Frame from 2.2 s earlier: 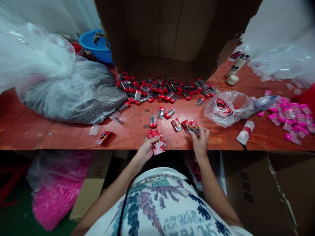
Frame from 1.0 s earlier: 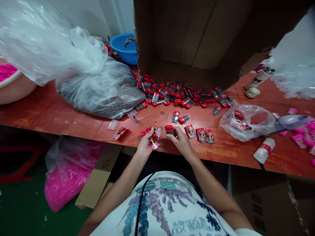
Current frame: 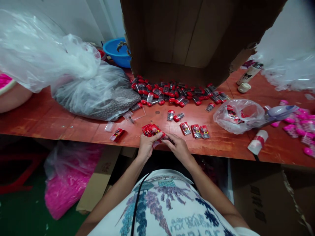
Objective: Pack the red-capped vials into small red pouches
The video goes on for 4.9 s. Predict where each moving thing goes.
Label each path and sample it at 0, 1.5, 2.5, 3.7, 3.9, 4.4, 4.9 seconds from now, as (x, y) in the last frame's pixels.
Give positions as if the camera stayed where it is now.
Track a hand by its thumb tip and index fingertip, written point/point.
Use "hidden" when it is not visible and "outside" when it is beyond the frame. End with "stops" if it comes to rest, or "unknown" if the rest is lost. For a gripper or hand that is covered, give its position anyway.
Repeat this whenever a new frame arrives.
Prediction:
stack of small red pouches: (150, 131) (156, 132) (159, 132) (161, 133) (161, 134) (165, 136) (166, 137)
red-capped vial: (163, 136) (169, 139) (173, 138) (173, 140) (171, 139) (178, 140) (174, 139)
left hand: (163, 134)/(159, 132) (167, 136)/(164, 137) (171, 139)/(167, 136) (173, 139)/(169, 138) (174, 141)/(170, 139) (176, 140)/(174, 140) (178, 143)/(175, 142)
right hand: (164, 141)/(162, 134) (169, 144)/(169, 137) (173, 142)/(173, 138) (172, 145)/(173, 134) (172, 146)/(171, 134) (176, 144)/(176, 139) (176, 145)/(177, 141)

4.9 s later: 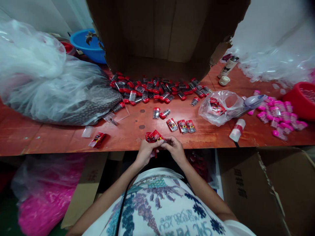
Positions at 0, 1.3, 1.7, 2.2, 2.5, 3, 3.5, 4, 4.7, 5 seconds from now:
stack of small red pouches: (152, 138) (137, 135) (138, 134) (138, 134) (140, 135) (142, 136) (138, 134) (139, 133) (141, 132) (143, 132)
red-capped vial: (160, 138) (188, 125) stops
red-capped vial: (164, 113) (164, 113) (162, 113) (159, 127) (162, 129) (163, 132) (159, 137) stops
left hand: (164, 141)/(162, 141) (144, 132)/(141, 130) (144, 133)/(142, 130) (145, 132)/(144, 130) (148, 135)/(146, 133) (149, 136)/(147, 134) (148, 131)/(145, 131) (149, 130)/(145, 130) (152, 133)/(150, 133) (155, 137)/(152, 136)
right hand: (163, 144)/(164, 140) (157, 123)/(154, 122) (164, 113)/(161, 112) (158, 128)/(158, 124) (154, 134)/(159, 131) (155, 135)/(160, 134) (158, 141)/(157, 134) (156, 142)/(156, 132) (157, 142)/(156, 131) (157, 142)/(159, 132)

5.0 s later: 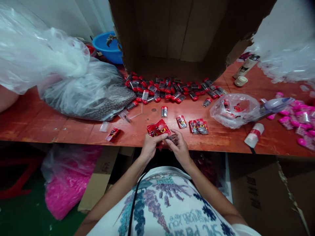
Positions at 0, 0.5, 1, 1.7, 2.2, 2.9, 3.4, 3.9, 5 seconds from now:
stack of small red pouches: (155, 130) (155, 130) (159, 132) (160, 136) (152, 131) (143, 129) (141, 129) (141, 128) (140, 127)
red-capped vial: (171, 136) (170, 136) (170, 135) (195, 124) (190, 126) stops
red-capped vial: (164, 111) (164, 111) (164, 111) (164, 111) (164, 111) (162, 112) (161, 124) (161, 130) (160, 133)
left hand: (167, 135)/(163, 134) (168, 137)/(166, 134) (171, 138)/(168, 136) (166, 136)/(163, 129) (155, 129)/(153, 125) (148, 126)/(145, 125) (145, 124)/(142, 124) (148, 124)/(145, 123) (154, 129)/(149, 126)
right hand: (168, 140)/(170, 130) (169, 140)/(170, 134) (169, 142)/(169, 128) (190, 129)/(195, 121) (166, 129)/(163, 125) (162, 113)/(164, 109) (160, 129)/(161, 119) (160, 133)/(160, 124) (162, 138)/(158, 128)

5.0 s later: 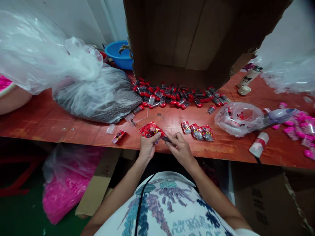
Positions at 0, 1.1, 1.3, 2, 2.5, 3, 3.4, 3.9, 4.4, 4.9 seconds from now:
stack of small red pouches: (149, 130) (155, 133) (154, 133) (166, 139) (155, 137) (136, 136) (135, 136) (138, 136) (146, 135) (150, 135)
red-capped vial: (166, 138) (168, 138) (170, 139) (176, 137) (192, 123) stops
red-capped vial: (138, 109) (138, 109) (138, 109) (138, 109) (138, 109) (138, 109) (141, 115) (160, 122) (175, 129) (166, 134)
left hand: (161, 134)/(157, 130) (168, 137)/(163, 133) (166, 135)/(162, 133) (173, 138)/(172, 136) (162, 134)/(160, 133) (141, 133)/(139, 133) (140, 133)/(138, 134) (144, 131)/(141, 132) (148, 130)/(147, 130) (157, 130)/(154, 130)
right hand: (168, 143)/(165, 132) (170, 142)/(169, 133) (170, 142)/(169, 132) (179, 141)/(180, 136) (165, 137)/(163, 134) (147, 121)/(141, 119) (141, 119)/(140, 115) (163, 125)/(159, 120) (173, 132)/(173, 127) (165, 140)/(167, 127)

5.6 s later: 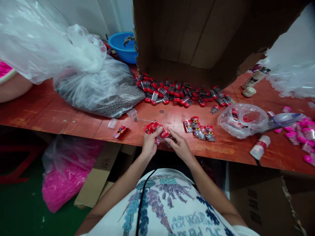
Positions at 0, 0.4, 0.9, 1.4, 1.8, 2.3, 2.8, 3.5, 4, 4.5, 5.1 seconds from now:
stack of small red pouches: (153, 129) (155, 129) (158, 129) (164, 131) (170, 133) (186, 134) (212, 153) (207, 138) (161, 128) (159, 126) (161, 129)
red pouch packed with a vial: (210, 133) (210, 133) (210, 133) (210, 133) (210, 133) (202, 129) (226, 160) hidden hidden hidden hidden
red pouch packed with a vial: (188, 126) (188, 126) (188, 126) (188, 126) (188, 126) (187, 123) (213, 150) hidden hidden hidden hidden
red-capped vial: (202, 132) (202, 132) (202, 132) (202, 132) (202, 132) (198, 129) (222, 159) hidden hidden hidden hidden
red-capped vial: (197, 130) (197, 130) (197, 130) (197, 130) (197, 130) (194, 127) (220, 155) hidden hidden hidden hidden
red-capped vial: (195, 123) (195, 123) (195, 123) (195, 123) (195, 123) (196, 120) (223, 147) hidden hidden hidden hidden
red-capped vial: (166, 135) (169, 135) (174, 137) (174, 135) (180, 136) hidden hidden hidden hidden hidden hidden
handful of red-capped vials: hidden hidden hidden hidden hidden hidden hidden (218, 96) (218, 96) (206, 96) (183, 110)
left hand: (162, 129)/(159, 127) (167, 133)/(164, 131) (170, 137)/(167, 131) (175, 139)/(173, 134) (179, 139)/(176, 134) (194, 133)/(195, 116) (215, 161)/(226, 149) (219, 144)/(212, 138) (167, 129)/(167, 125) (163, 127)/(164, 123) (167, 129)/(167, 126)
right hand: (167, 139)/(167, 128) (168, 139)/(169, 134) (171, 138)/(173, 135) (173, 143)/(173, 130) (181, 139)/(181, 132) (197, 134)/(205, 121) (226, 165)/(230, 153) (211, 150)/(213, 144) (197, 107)/(201, 102) (205, 97)/(213, 93) (186, 113)/(191, 106)

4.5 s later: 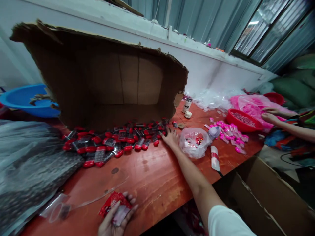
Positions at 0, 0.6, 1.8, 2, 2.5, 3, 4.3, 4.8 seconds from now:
stack of small red pouches: (116, 207) (119, 213) (116, 233) (115, 233) (111, 235) outside (126, 228) (130, 225)
red-capped vial: hidden hidden (159, 179) (150, 197) (146, 227) (148, 225) (149, 214) (173, 189)
handful of red-capped vials: (163, 130) (145, 158) (151, 170) stops
left hand: (122, 205)/(123, 196) (129, 207)/(127, 201) (126, 217)/(123, 219) (123, 217)/(121, 218) (126, 220)/(121, 221) (138, 232)/(129, 224) (143, 228)/(139, 214) (143, 226)/(138, 210)
right hand: (162, 134)/(167, 127) (149, 163)/(152, 150) (159, 182)/(159, 171) (150, 206)/(149, 189) outside/(138, 216) outside/(142, 220) (155, 224)/(152, 208) (171, 197)/(171, 187)

